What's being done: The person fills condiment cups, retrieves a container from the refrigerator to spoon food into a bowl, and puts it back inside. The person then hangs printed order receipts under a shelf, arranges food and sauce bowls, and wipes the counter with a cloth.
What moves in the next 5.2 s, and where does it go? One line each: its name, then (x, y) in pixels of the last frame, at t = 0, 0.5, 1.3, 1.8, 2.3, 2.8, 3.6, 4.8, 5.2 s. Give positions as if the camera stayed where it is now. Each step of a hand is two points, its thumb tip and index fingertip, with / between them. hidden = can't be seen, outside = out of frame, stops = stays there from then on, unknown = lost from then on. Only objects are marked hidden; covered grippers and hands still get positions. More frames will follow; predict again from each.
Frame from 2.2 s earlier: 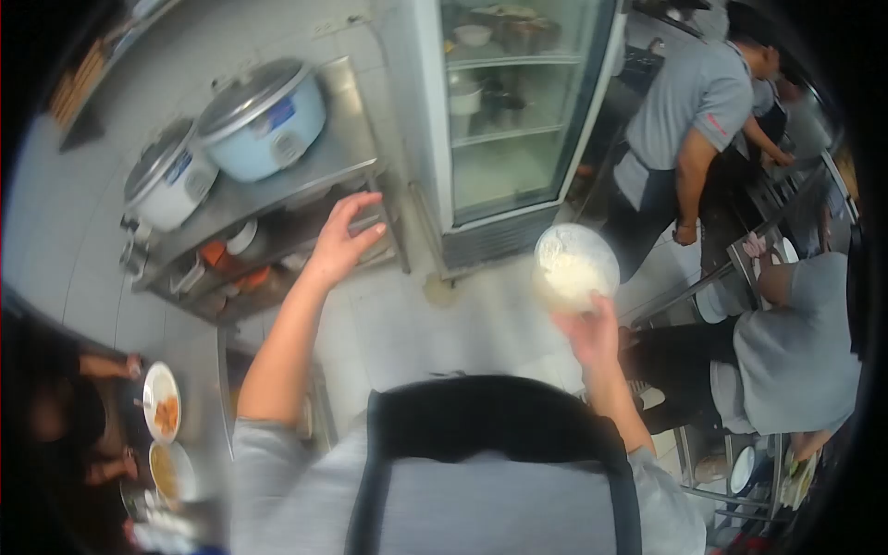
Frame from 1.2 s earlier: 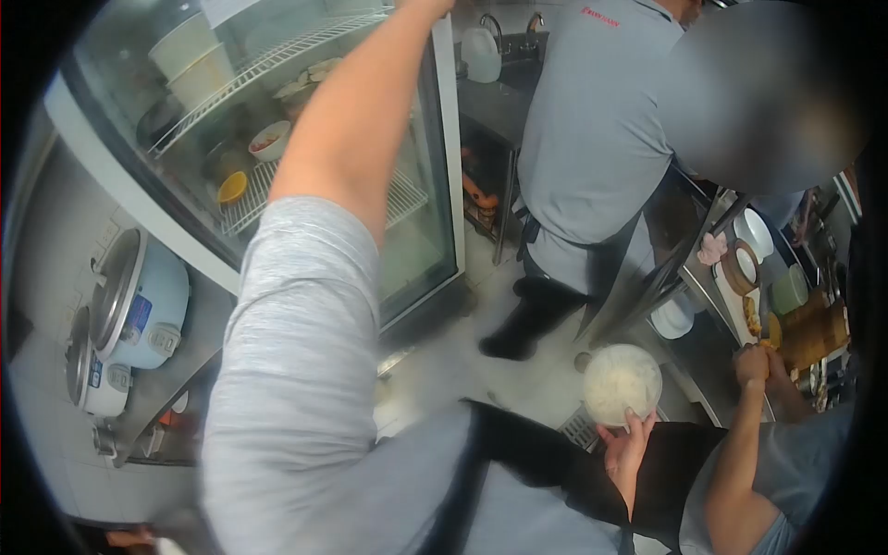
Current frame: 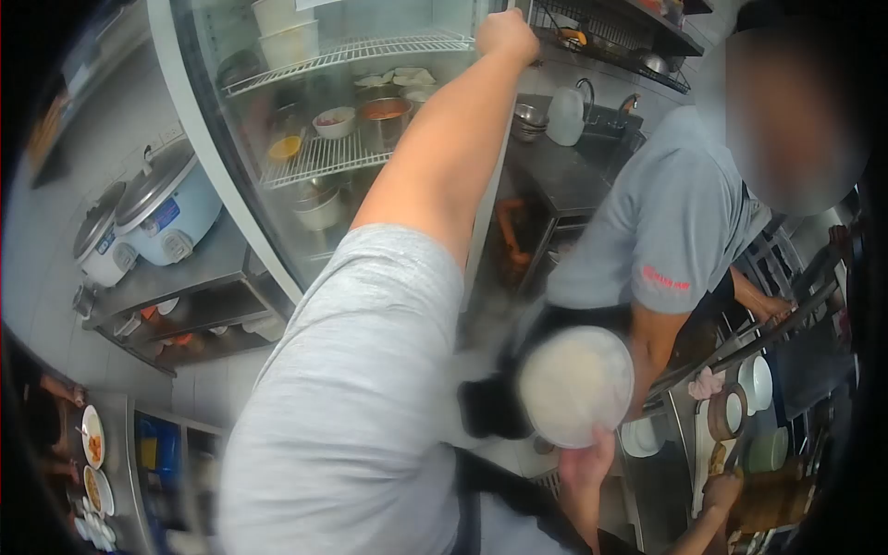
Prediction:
round lidded plastic container: (576, 386) (570, 396) (401, 367) hidden hidden hidden hidden hidden hidden
glass refrigerator door: (347, 153) (372, 201) (141, 326) (136, 344) (133, 357) (164, 318) (374, 230) hidden hidden
left hand: (522, 37)/(516, 27) (593, 78)/(565, 52) unknown
right hand: (598, 427)/(597, 394) (576, 424)/(604, 407) (406, 368)/(419, 363) (362, 261)/(372, 263) (372, 307)/(376, 303) (376, 479)/(373, 471) (402, 393)/(406, 386) outside (160, 530)/(168, 534)

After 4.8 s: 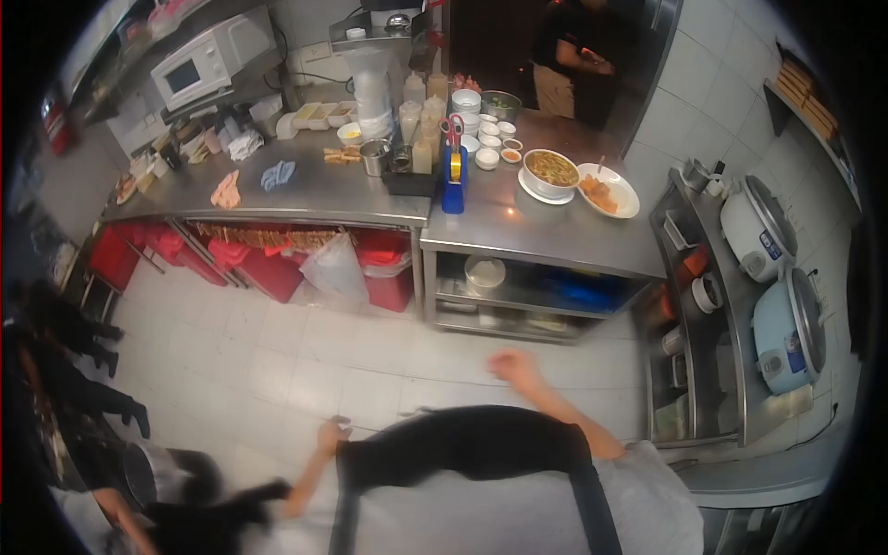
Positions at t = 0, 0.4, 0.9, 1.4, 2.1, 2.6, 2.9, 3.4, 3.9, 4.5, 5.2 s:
white bowl of noodle soup: (549, 172) (549, 172) (549, 172) (555, 168) (552, 135) stops
white saucer: (545, 187) (545, 187) (545, 187) (550, 180) (549, 149) stops
white plate with orange food: (606, 191) (606, 191) (606, 191) (607, 187) (600, 155) stops
left hand: (348, 432)/(346, 419) (394, 318)/(395, 334) (541, 202)/(530, 198) (546, 197)/(533, 189) (547, 159)/(534, 156) (546, 161)/(538, 160) (547, 194)/(550, 199) (372, 319)/(366, 319) (321, 297)/(315, 295) (297, 206)/(297, 192) (271, 185)/(268, 174)
right hand: (489, 368)/(492, 363) (556, 310)/(551, 322) (612, 221)/(611, 221) (610, 211)/(615, 209) (605, 170)/(606, 170) (593, 163)/(594, 167) (558, 180)/(561, 170) (475, 119)/(472, 116) (457, 130)/(461, 132) (482, 97)/(488, 97) (316, 165)/(322, 160)

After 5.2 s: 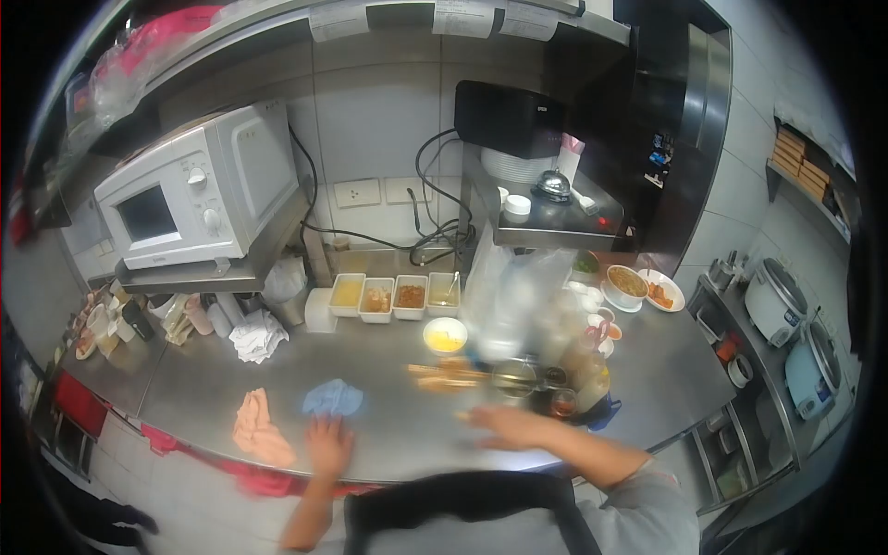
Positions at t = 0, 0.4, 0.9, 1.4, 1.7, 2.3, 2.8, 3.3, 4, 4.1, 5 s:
left hand: (351, 436)/(339, 417) (334, 434)/(319, 419) (335, 438)/(323, 427) (338, 435)/(329, 429) (337, 435)/(329, 428) (337, 434)/(328, 428) (337, 435)/(329, 430) (336, 433)/(329, 427) (337, 433)/(330, 428) (337, 434)/(329, 429) (429, 404)/(417, 370)
right hand: (481, 447)/(475, 428) (523, 341)/(506, 340) (497, 498)/(434, 505) (438, 540)/(412, 514) outside (381, 55)/(383, 44) (437, 61)/(434, 61) (540, 82)/(538, 75) (531, 81)/(536, 69) (530, 81)/(536, 69) (529, 75)/(503, 52)

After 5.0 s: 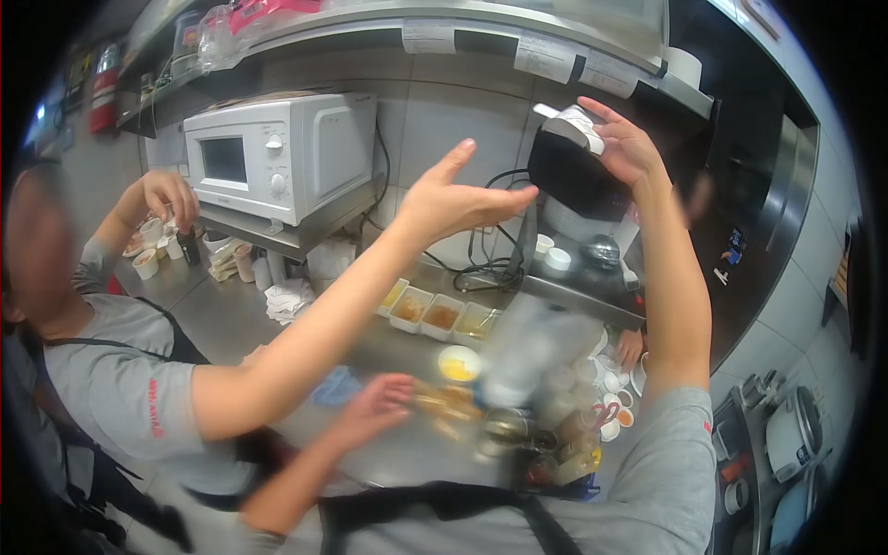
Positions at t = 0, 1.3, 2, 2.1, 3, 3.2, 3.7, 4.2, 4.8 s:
printed paper receipt: (576, 126) (358, 52) (316, 53) (336, 26) (417, 35) (417, 35) (417, 35) (419, 33) (446, 37)
printed paper receipt: (429, 37) hidden (473, 40) (469, 40) (478, 40) (478, 40) (488, 41) (501, 46) (501, 46)
left hand: (404, 414)/(407, 380) (447, 124)/(431, 80) (488, 71)/(487, 29) (471, 96)/(455, 47) (499, 62)/(538, 39) (536, 74)/(573, 52) (479, 59)/(497, 27) (409, 48)/(413, 16) (432, 60)/(452, 23)
right hand: (596, 129)/(578, 101) (407, 60)/(379, 54) (366, 55)/(346, 56) (379, 34)/(362, 29) (622, 79)/(608, 59) (631, 95)/(615, 67) (665, 101)/(652, 88) (713, 200)/(702, 186) (785, 400)/(788, 377)

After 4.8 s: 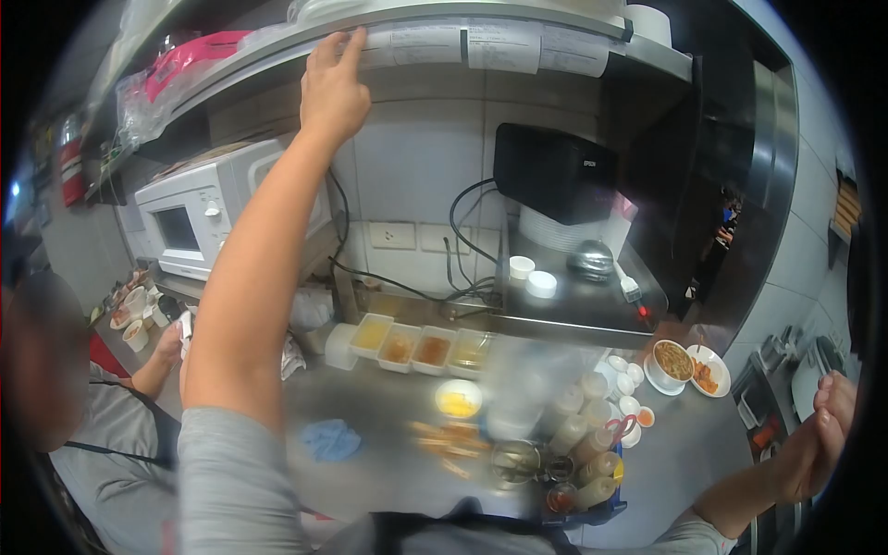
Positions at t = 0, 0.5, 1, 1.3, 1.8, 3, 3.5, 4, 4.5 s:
left hand: (349, 81)/(362, 32) (345, 85)/(359, 38) (375, 206)/(327, 151) (358, 474)/(337, 442) (354, 491)/(345, 467) stops

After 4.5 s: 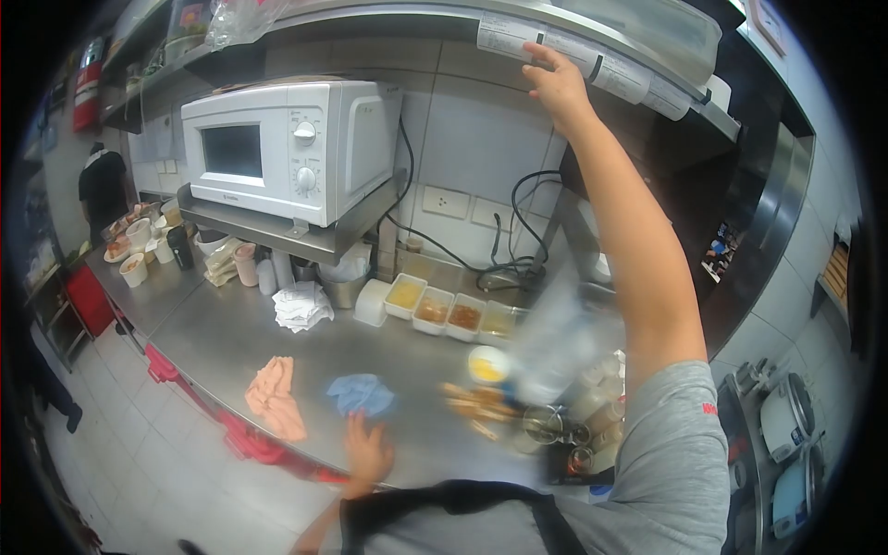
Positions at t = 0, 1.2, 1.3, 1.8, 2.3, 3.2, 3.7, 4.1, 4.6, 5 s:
tall squeeze bottle of brown sauce: hidden (609, 335) (609, 335) (609, 335) (609, 335) (688, 377) (680, 375) (684, 377) (676, 394) (683, 369)
small white condiment cup: hidden (634, 366) (634, 366) (634, 366) (637, 363) (641, 387) stops
left hand: (389, 446)/(384, 427) (434, 455)/(424, 433) (457, 457)/(448, 436) (457, 453)/(448, 435) stops
right hand: (527, 67)/(527, 47) (660, 420)/(660, 412) (643, 410)/(642, 404) (644, 388)/(644, 387) (642, 371)/(641, 367) (679, 390)/(675, 379) (667, 374)/(667, 372) (670, 375)/(670, 376) (671, 396)/(673, 390) (687, 356)/(688, 349)

